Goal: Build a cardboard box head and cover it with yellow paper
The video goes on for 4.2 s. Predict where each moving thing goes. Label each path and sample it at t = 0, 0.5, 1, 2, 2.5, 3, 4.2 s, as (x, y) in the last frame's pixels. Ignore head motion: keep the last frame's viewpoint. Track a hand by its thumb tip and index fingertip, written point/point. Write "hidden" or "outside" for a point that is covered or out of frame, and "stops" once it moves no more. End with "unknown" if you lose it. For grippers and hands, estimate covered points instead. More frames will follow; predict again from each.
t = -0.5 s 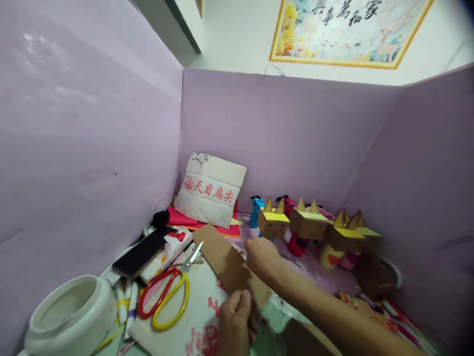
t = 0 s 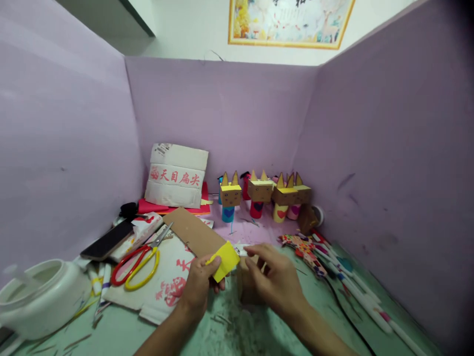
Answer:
bright yellow paper piece: (224, 261) (264, 266) (263, 272) (258, 277) stops
left hand: (226, 255)/(226, 269) (231, 258)/(226, 267) (240, 263)/(229, 267) (253, 270)/(242, 255) (251, 271)/(239, 253) (253, 271)/(239, 253) (238, 250)/(235, 254)
right hand: (247, 260)/(239, 252) (276, 256)/(279, 266) (273, 262)/(279, 273) (267, 274)/(276, 278) (267, 274)/(275, 275) (263, 279)/(278, 276) (264, 280)/(276, 277)

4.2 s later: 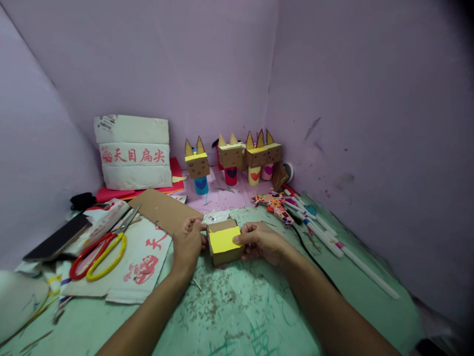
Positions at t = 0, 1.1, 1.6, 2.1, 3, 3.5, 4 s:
brown cardboard strip: (164, 211) (164, 211) (164, 211) (170, 208) (119, 174) (124, 182) (124, 182)
left hand: (205, 220)/(204, 224) (138, 207)/(138, 223) (156, 230)/(161, 231) (153, 233)/(159, 231) (156, 238)/(163, 233) (156, 234)/(163, 235) (158, 231)/(163, 234)
right hand: (232, 241)/(243, 236) (227, 233)/(245, 239) (206, 205)/(211, 206) (187, 205)/(190, 207) (144, 172)/(146, 162) (155, 153)/(151, 146) (162, 189)/(166, 183)

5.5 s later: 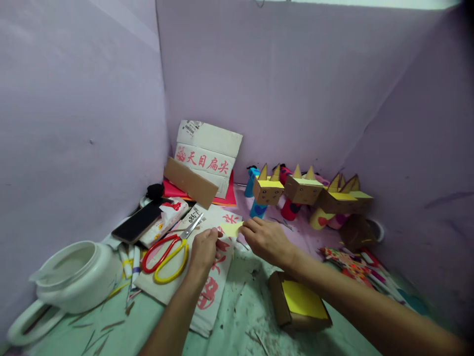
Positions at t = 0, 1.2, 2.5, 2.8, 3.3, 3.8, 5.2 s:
pale yellow paper scrap: (231, 229) (312, 267) (234, 209) stops
red and yellow scissors: (173, 250) (173, 250) (173, 250) (189, 248) (183, 246) (158, 240) (161, 246)
white cardboard sheet with red characters: (194, 262) (194, 262) (194, 262) (211, 250) (211, 243) (212, 213) (203, 224)
pale yellow paper square: hidden hidden hidden hidden hidden (183, 253) (191, 246)
left hand: (219, 226)/(222, 238) (272, 266)/(284, 266) (142, 233)/(156, 249) (183, 263)/(185, 250) (170, 260)/(175, 254) (156, 249)/(149, 249) (185, 262)/(189, 255)
right hand: (247, 230)/(244, 235) (330, 272)/(327, 265) (184, 312)/(179, 268) (192, 306)/(181, 288) (228, 305)/(210, 296) (253, 229)/(245, 226) (242, 244)/(233, 247)

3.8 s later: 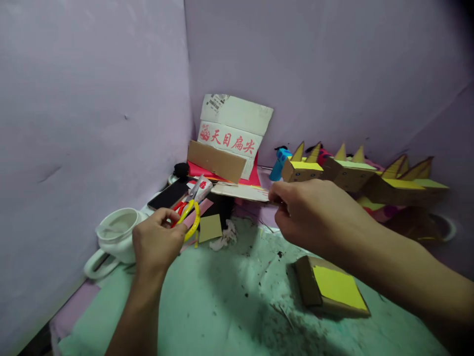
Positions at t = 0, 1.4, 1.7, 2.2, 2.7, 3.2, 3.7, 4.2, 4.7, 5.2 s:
white cardboard sheet with red characters: (240, 192) (230, 200) (232, 203) (232, 204) (233, 202) (234, 204) (232, 204) (232, 205) (232, 206) (233, 224)
pale yellow paper square: (210, 227) (217, 222) (219, 223) (216, 222) (215, 227) (214, 226) (217, 228) (220, 231) (223, 234) hidden
crumpled white tissue: (225, 235) (225, 235) (225, 235) (225, 235) (225, 235) (213, 276) (205, 280) stops
left hand: (186, 221)/(180, 221) (211, 236)/(214, 229) (223, 231)/(214, 231) (214, 228)/(216, 228) (210, 232)/(216, 228) (218, 248)/(218, 257) (222, 231)/(228, 215) (228, 226)/(235, 204) (216, 237)/(221, 237) unknown
right hand: (287, 210)/(277, 206) (274, 224)/(263, 226) (270, 230)/(261, 233) (270, 231)/(260, 233) (272, 230)/(263, 232) (275, 235)/(263, 236) (274, 235)/(262, 239) (271, 238)/(261, 241) (271, 241)/(258, 242) (246, 281)/(237, 279)

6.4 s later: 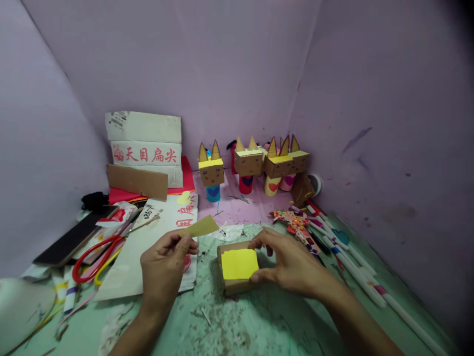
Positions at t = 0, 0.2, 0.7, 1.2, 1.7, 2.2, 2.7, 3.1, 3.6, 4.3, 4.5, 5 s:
bright yellow paper piece: (239, 264) (246, 247) (243, 212) (214, 218) stops
pale yellow paper square: (199, 227) (200, 227) (194, 229) (229, 251) (239, 249) (238, 254) (239, 264) stops
left hand: (190, 233)/(190, 238) (192, 235)/(191, 239) (193, 236)/(188, 236) (209, 269)/(218, 256) (196, 245)/(198, 242) (206, 247)/(201, 271) (226, 268)/(220, 277) (224, 262)/(216, 275) (228, 268)/(215, 275) (230, 266)/(217, 276) (230, 265)/(218, 275) (228, 260)/(217, 275)
right hand: (256, 277)/(251, 252) (251, 260)/(255, 259) (248, 218)/(254, 221) (248, 227)/(248, 245) (247, 246)/(254, 247) (246, 250)/(253, 252) (248, 252)/(258, 260) (249, 255)/(260, 262) (249, 257)/(262, 264) (246, 253)/(260, 267) stops

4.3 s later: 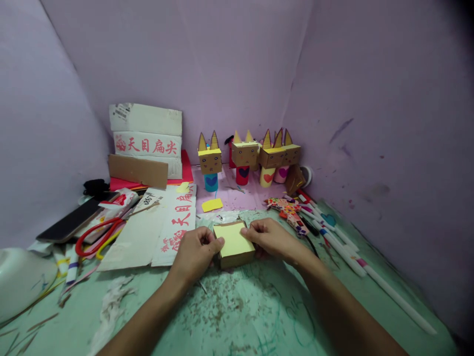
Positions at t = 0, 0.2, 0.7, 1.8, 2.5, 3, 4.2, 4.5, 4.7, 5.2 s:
small brown cardboard box: (234, 247) (234, 247) (234, 246) (234, 245) (230, 229) (233, 236) (230, 240) (229, 241) (229, 241) (234, 234)
pale yellow paper square: (233, 239) (233, 239) (233, 239) (235, 241) (231, 228) (233, 234) (230, 236) (229, 243) (229, 245) (234, 236)
left hand: (225, 239)/(213, 248) (225, 238)/(214, 248) (223, 234)/(213, 248) (225, 234)/(223, 233) (221, 221)/(220, 216) (224, 227)/(221, 218) (225, 233)/(226, 228) (220, 230)/(215, 220) (219, 230)/(214, 223) (206, 221)/(198, 207)
right hand: (240, 232)/(252, 242) (239, 232)/(252, 242) (239, 233)/(252, 241) (237, 230)/(254, 239) (245, 209)/(249, 222) (231, 225)/(226, 218) (224, 235)/(228, 222) (224, 241)/(233, 213) (224, 243)/(228, 220) (229, 234)/(231, 219)

